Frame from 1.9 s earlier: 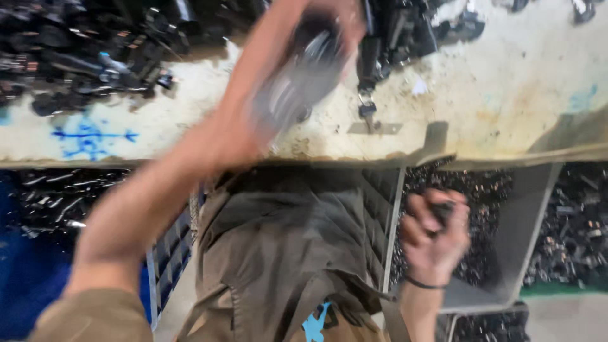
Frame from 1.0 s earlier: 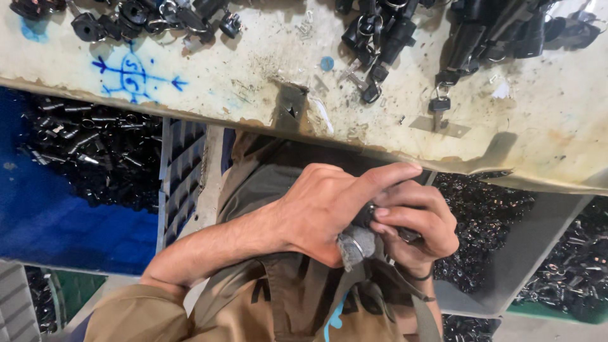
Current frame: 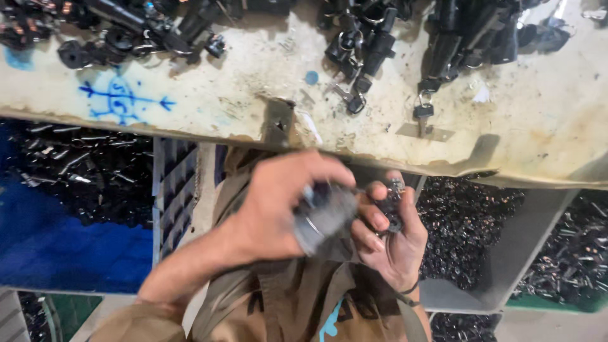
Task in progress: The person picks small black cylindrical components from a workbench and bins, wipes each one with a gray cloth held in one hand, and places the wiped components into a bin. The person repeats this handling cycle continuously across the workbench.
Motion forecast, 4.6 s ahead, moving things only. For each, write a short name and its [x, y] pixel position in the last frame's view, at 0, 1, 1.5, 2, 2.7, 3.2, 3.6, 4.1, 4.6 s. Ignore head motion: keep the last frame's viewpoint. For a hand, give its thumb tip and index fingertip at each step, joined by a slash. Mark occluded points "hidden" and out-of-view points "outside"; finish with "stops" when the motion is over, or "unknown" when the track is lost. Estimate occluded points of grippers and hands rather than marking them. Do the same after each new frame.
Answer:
handful of small black switch caps: [392, 199] [400, 200] [404, 201] [401, 208] [408, 196] [414, 186] [417, 217] hidden hidden
black ignition lock cylinder: hidden hidden hidden outside [346, 226] hidden hidden hidden hidden
black ignition lock cylinder: hidden hidden hidden hidden hidden hidden hidden [348, 220] [330, 237]
left hand: [347, 202]/[341, 171] [334, 255]/[382, 170] [148, 162]/[118, 107] outside [357, 252]/[376, 170] [181, 148]/[158, 83] unknown
right hand: [414, 195]/[396, 177] [356, 230]/[362, 215] [424, 173]/[398, 169] [419, 195]/[415, 180] [355, 223]/[368, 212] [433, 172]/[427, 167] [437, 201]/[432, 187] [364, 219]/[378, 210] [340, 239]/[333, 219]

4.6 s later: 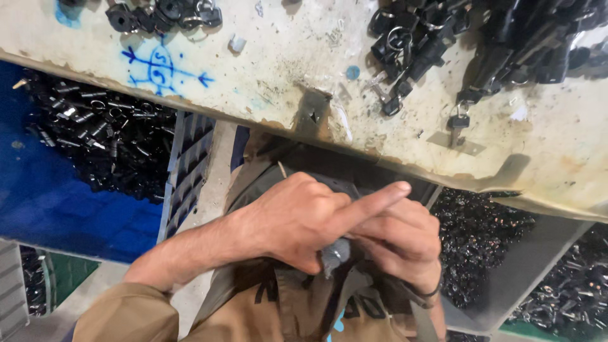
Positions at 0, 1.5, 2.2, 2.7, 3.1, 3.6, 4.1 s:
handful of small black switch caps: hidden hidden [430, 197] [449, 240] [439, 212] [441, 216] [451, 227]
left hand: [318, 249]/[398, 174] [367, 252]/[424, 169] [184, 190]/[179, 120] [337, 11]/outside [386, 290]/[421, 258] unknown
right hand: [355, 241]/[352, 220] [386, 234]/[396, 223] [438, 210]/[437, 170] [457, 242]/[457, 225] [451, 220]/[449, 206] [450, 228]/[448, 215] [465, 231]/[465, 198]

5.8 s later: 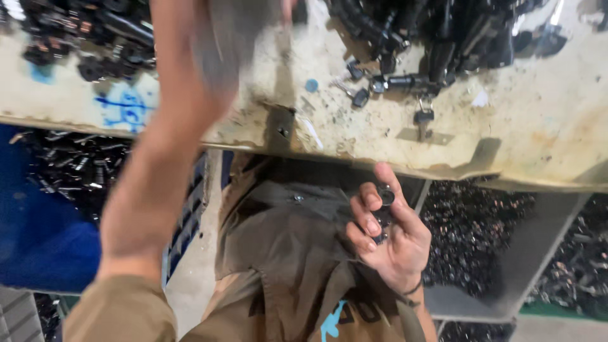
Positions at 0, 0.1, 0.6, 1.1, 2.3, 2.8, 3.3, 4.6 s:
handful of small black switch caps: [383, 211] [390, 210] hidden hidden hidden [403, 255] [388, 189] hidden
black ignition lock cylinder: [252, 24] [295, 153] [361, 232] [354, 229] [362, 237] [363, 248] [186, 71] hidden
left hand: [291, 36]/outside [333, 161]/[324, 128] [371, 266]/[397, 176] [357, 249]/[389, 172] [362, 252]/[401, 173] [338, 281]/[405, 191] [181, 63]/[230, 68] [356, 259]/[385, 175]
right hand: [402, 202]/[384, 172] [411, 209]/[400, 177] [362, 238]/[387, 221] [360, 229]/[375, 220] [376, 230]/[387, 227] [378, 256]/[420, 244] [398, 183]/[393, 160] [355, 239]/[368, 222]

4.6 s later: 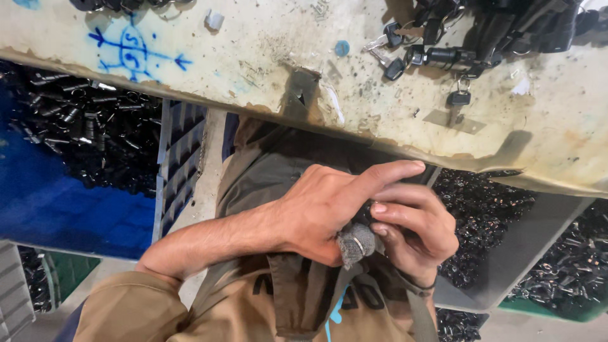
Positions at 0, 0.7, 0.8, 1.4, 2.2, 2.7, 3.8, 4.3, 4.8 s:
handful of small black switch caps: hidden hidden hidden hidden [457, 168] [430, 196] hidden [391, 178] [422, 179]
black ignition lock cylinder: [364, 215] [359, 213] [359, 206] [340, 215] hidden hidden hidden hidden hidden
left hand: [367, 244]/[413, 158] [350, 232]/[407, 151] [357, 225]/[405, 141] [335, 231]/[400, 140] [166, 198]/[156, 125] outside [332, 229]/[409, 145] [179, 58]/outside unknown
right hand: [367, 223]/[383, 207] [368, 211]/[379, 204] [364, 201]/[376, 197] [343, 202]/[353, 200] [466, 171]/[471, 140] [451, 194]/[438, 156] [363, 206]/[368, 193] [418, 156]/[384, 156] [448, 182]/[426, 156]

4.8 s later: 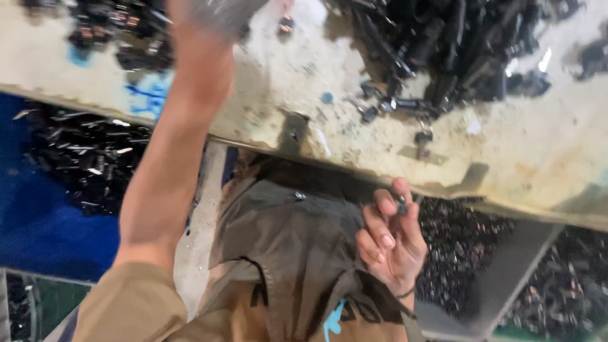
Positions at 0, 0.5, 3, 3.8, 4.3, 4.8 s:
handful of small black switch caps: [400, 206] hidden [517, 262] [394, 243] [407, 225] [420, 207]
black ignition lock cylinder with keys: [409, 105] [409, 105] [397, 151] hidden hidden hidden
black ignition lock cylinder: hidden hidden hidden [361, 226] [345, 245] hidden
right hand: [422, 209]/[403, 186] [371, 221]/[379, 215] [548, 265]/[544, 263] [361, 228]/[376, 219] [349, 248]/[348, 227] [448, 206]/[414, 187]

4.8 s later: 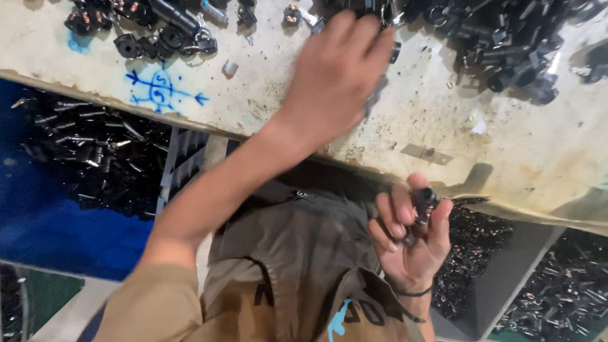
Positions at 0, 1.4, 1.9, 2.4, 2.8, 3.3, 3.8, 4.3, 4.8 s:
handful of small black switch caps: [421, 207] hidden [402, 201] [415, 212] [415, 207] [415, 201] [420, 223] [403, 220] [400, 203]
black ignition lock cylinder: [382, 49] [315, 212] hidden hidden hidden hidden hidden hidden hidden
black ignition lock cylinder: hidden hidden hidden [330, 12] [369, 218] hidden hidden hidden hidden
black ignition lock cylinder: hidden hidden hidden hidden hidden hidden hidden [368, 209] [287, 99]
left hand: [374, 73]/[390, 30] [301, 223]/[334, 150] unknown
right hand: [450, 207]/[415, 187] [363, 219]/[365, 208] [420, 196]/[401, 170] [435, 218]/[430, 210] [380, 223]/[390, 217] [426, 194]/[430, 171] [446, 215]/[424, 200] [403, 231]/[417, 221] [436, 195]/[420, 168]

